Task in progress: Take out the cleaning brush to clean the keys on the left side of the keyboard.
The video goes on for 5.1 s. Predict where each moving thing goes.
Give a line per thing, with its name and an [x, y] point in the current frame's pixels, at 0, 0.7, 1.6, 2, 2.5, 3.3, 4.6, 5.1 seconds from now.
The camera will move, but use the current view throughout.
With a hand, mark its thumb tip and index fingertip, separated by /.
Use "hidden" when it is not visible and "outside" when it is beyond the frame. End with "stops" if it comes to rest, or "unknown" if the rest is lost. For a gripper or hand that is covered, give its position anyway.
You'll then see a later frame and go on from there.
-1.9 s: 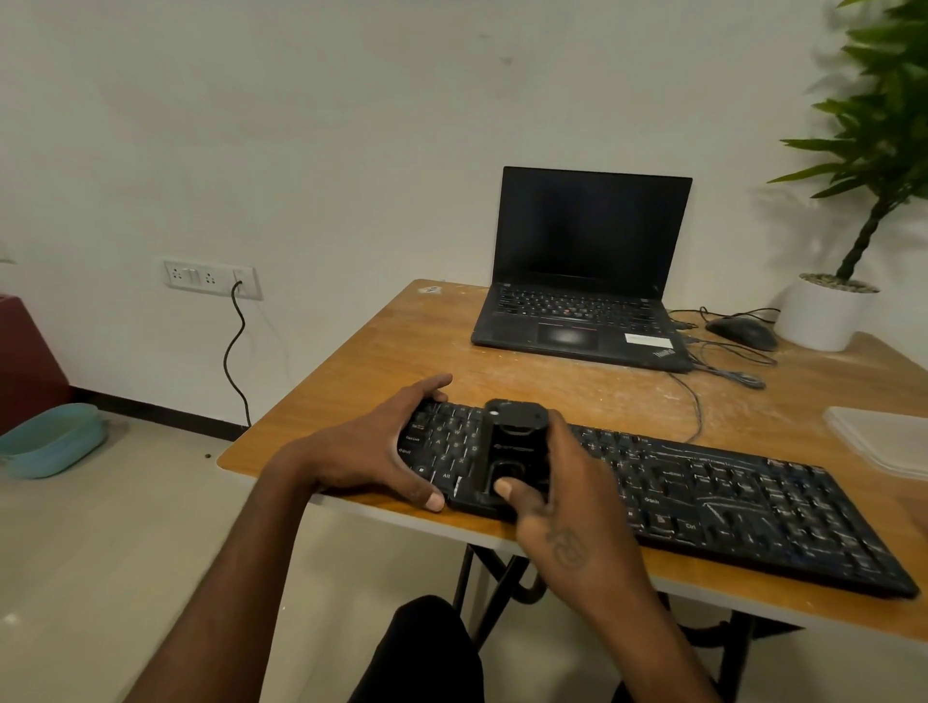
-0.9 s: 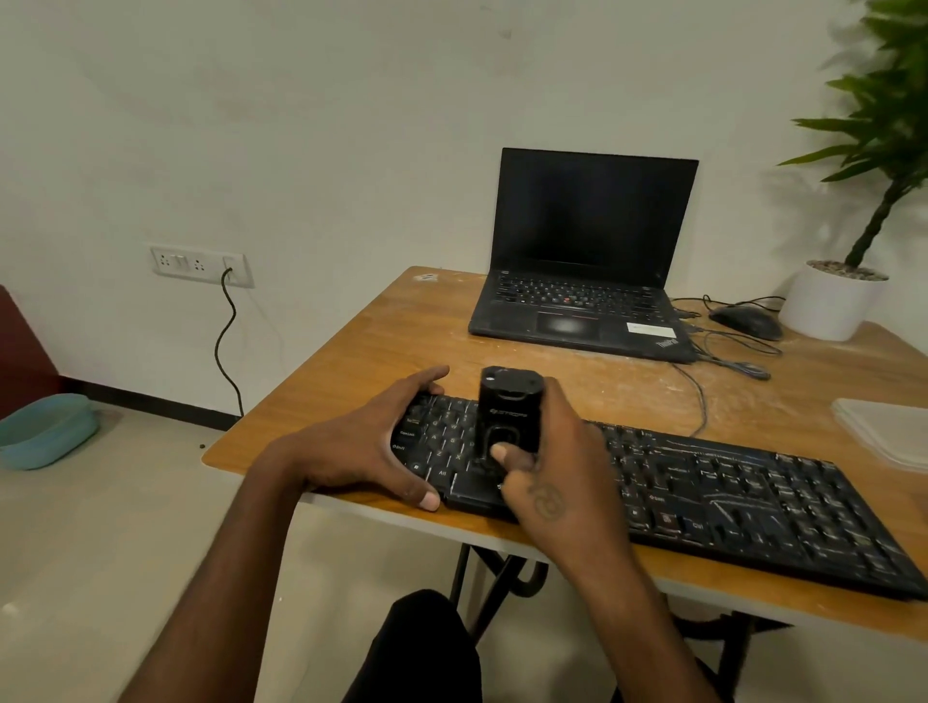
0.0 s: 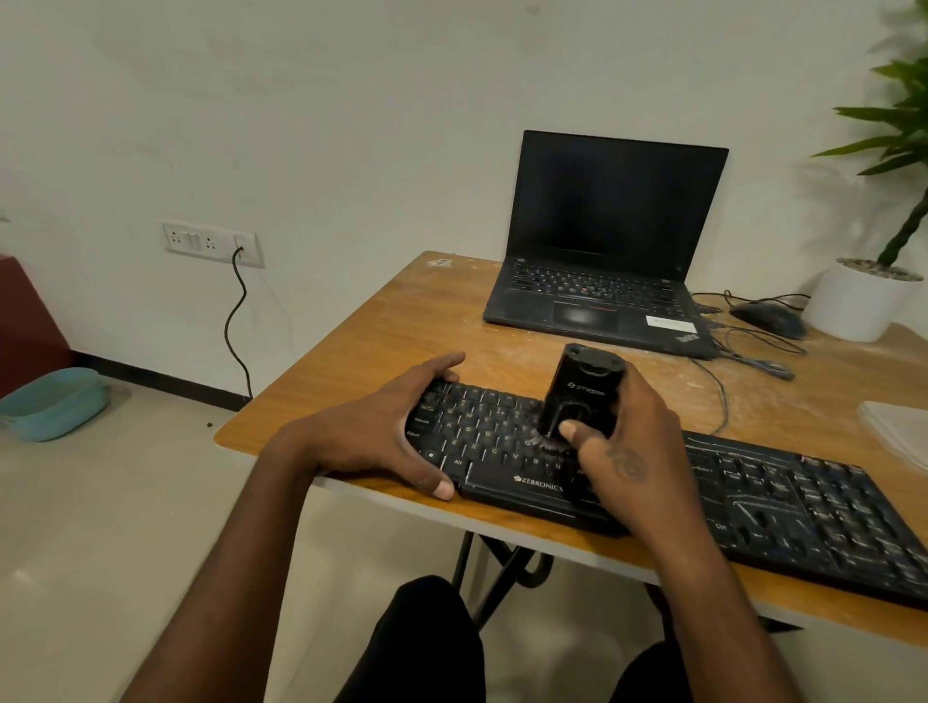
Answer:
black cleaning brush: [581, 393] [541, 381] [570, 371] [506, 353] [487, 348] [585, 380] [542, 389] [567, 406]
right hand: [559, 425]/[577, 382] [529, 418]/[540, 358] [551, 399]/[568, 348] [504, 382]/[511, 337] [485, 377]/[495, 332] [567, 412]/[579, 356] [528, 425]/[537, 370] [544, 438]/[560, 382]

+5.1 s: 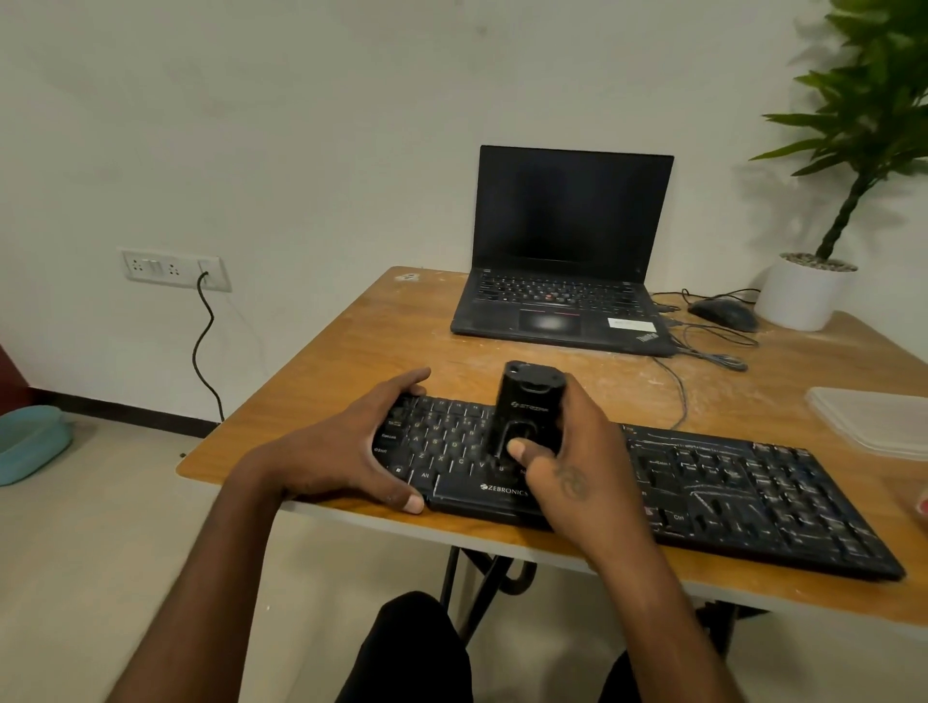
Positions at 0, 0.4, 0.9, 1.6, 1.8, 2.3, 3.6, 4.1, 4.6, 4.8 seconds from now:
black cleaning brush: [526, 412] [536, 418] [518, 435] [551, 440] [476, 450] [509, 437] [556, 408] [523, 406] [512, 391] [562, 390]
right hand: [507, 445]/[518, 389] [515, 454]/[525, 398] [506, 473]/[503, 407] [534, 482]/[536, 424] [472, 482]/[476, 427] [501, 475]/[501, 420] [536, 442]/[547, 386] [512, 441]/[511, 379] [503, 426]/[508, 367] [547, 421]/[559, 366]

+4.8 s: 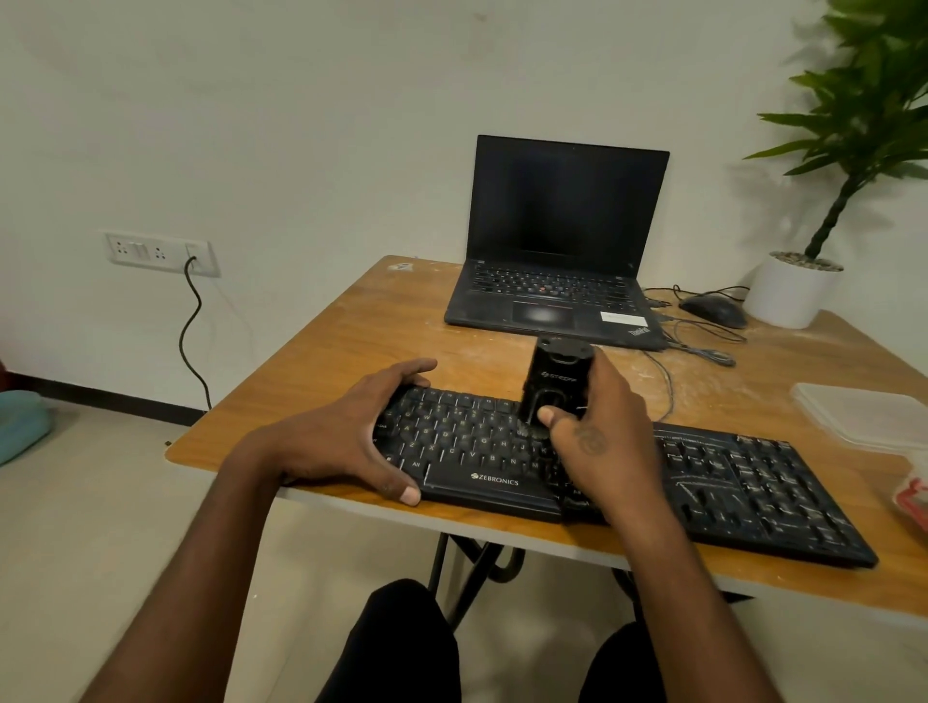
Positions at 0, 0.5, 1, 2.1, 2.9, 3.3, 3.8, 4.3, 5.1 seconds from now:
black cleaning brush: [557, 381] [565, 375] [548, 364] [566, 371] [510, 387] [536, 391] [553, 404] [558, 415] [592, 446]
right hand: [541, 412]/[554, 357] [550, 407]/[563, 350] [541, 395]/[547, 335] [558, 401]/[558, 344] [503, 414]/[506, 359] [522, 422]/[528, 367] [539, 437]/[543, 377] [543, 453]/[545, 395] [574, 484]/[579, 414]

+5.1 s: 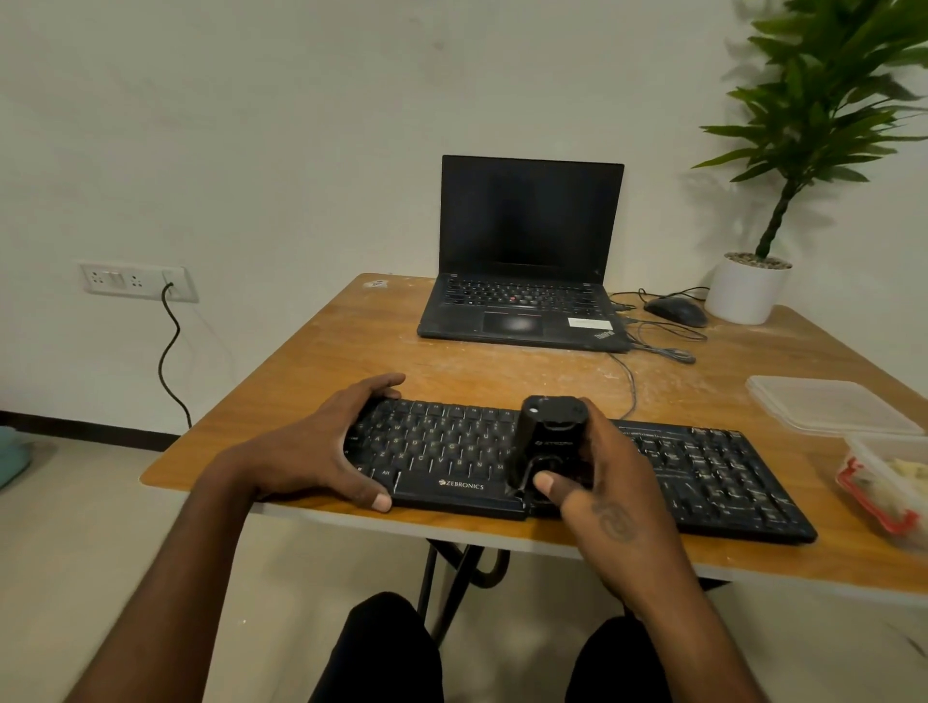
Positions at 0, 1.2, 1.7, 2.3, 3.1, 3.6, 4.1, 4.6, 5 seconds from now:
black cleaning brush: [548, 444] [516, 450] [561, 446] [564, 447] [589, 430] [521, 423] [526, 412] [576, 412] [570, 413]
right hand: [534, 480]/[535, 414] [509, 485]/[509, 419] [550, 483]/[560, 409] [553, 483]/[560, 413] [574, 466]/[576, 405] [515, 459]/[511, 401] [521, 445]/[520, 390] [567, 440]/[571, 388] [559, 442]/[560, 388]

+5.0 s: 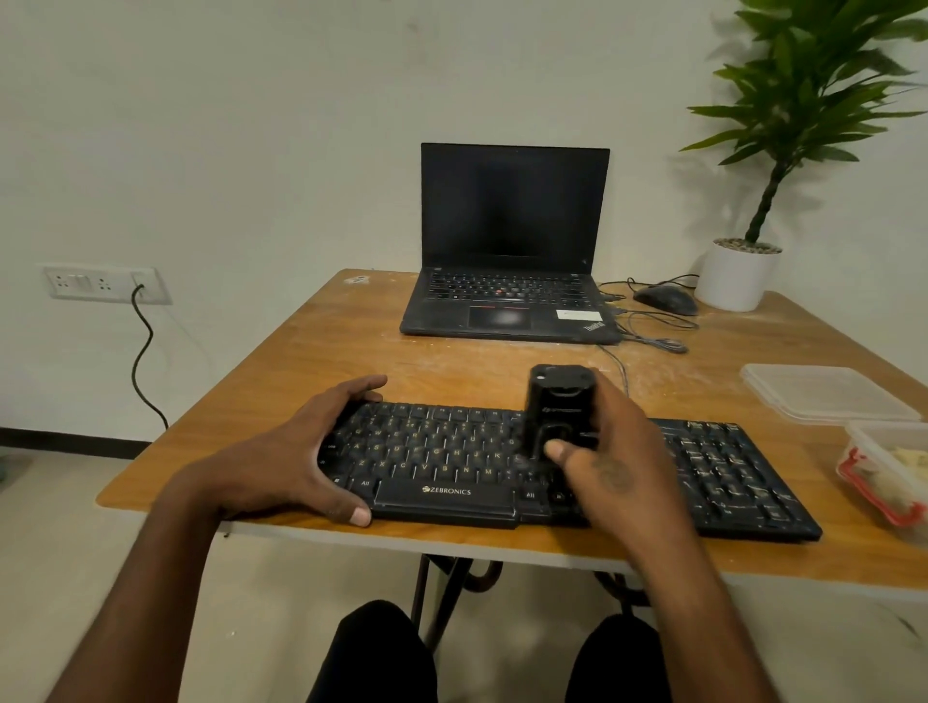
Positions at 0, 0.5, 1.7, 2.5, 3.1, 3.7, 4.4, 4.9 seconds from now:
black cleaning brush: [560, 412] [513, 400] [481, 393] [553, 376] [578, 373] [590, 378] [614, 387] [615, 402]
right hand: [549, 443]/[549, 385] [508, 435]/[506, 380] [480, 424]/[478, 368] [553, 403]/[552, 356] [573, 402]/[573, 351] [581, 406]/[585, 349] [606, 414]/[613, 355] [601, 432]/[613, 374]

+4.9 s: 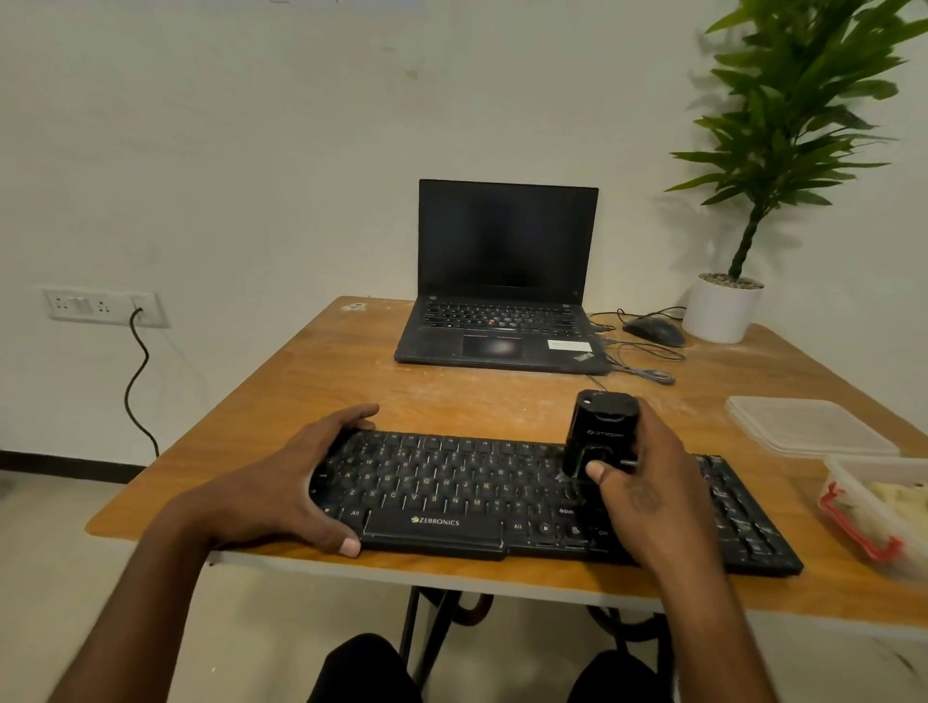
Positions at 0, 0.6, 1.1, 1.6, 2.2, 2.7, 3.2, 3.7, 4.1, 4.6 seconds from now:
black cleaning brush: [600, 435] [615, 451] [630, 462] [608, 474] [609, 482] [573, 476] [570, 439] [578, 415] [585, 411] [585, 410]
left hand: [354, 556]/[377, 404] [352, 556]/[377, 406] [352, 557]/[377, 407] [354, 554]/[379, 408] [354, 558]/[380, 409] [356, 556]/[382, 409] [557, 508]/[539, 387] [565, 465]/[568, 423] [579, 453]/[583, 425] [579, 436]/[587, 428]
right hand: [588, 463]/[599, 407] [601, 481]/[607, 420] [614, 496]/[620, 425] [595, 513]/[606, 434] [590, 524]/[602, 438] [555, 515]/[564, 432] [551, 489]/[556, 412] [570, 461]/[591, 407] [593, 450]/[603, 413] [598, 444]/[608, 410]

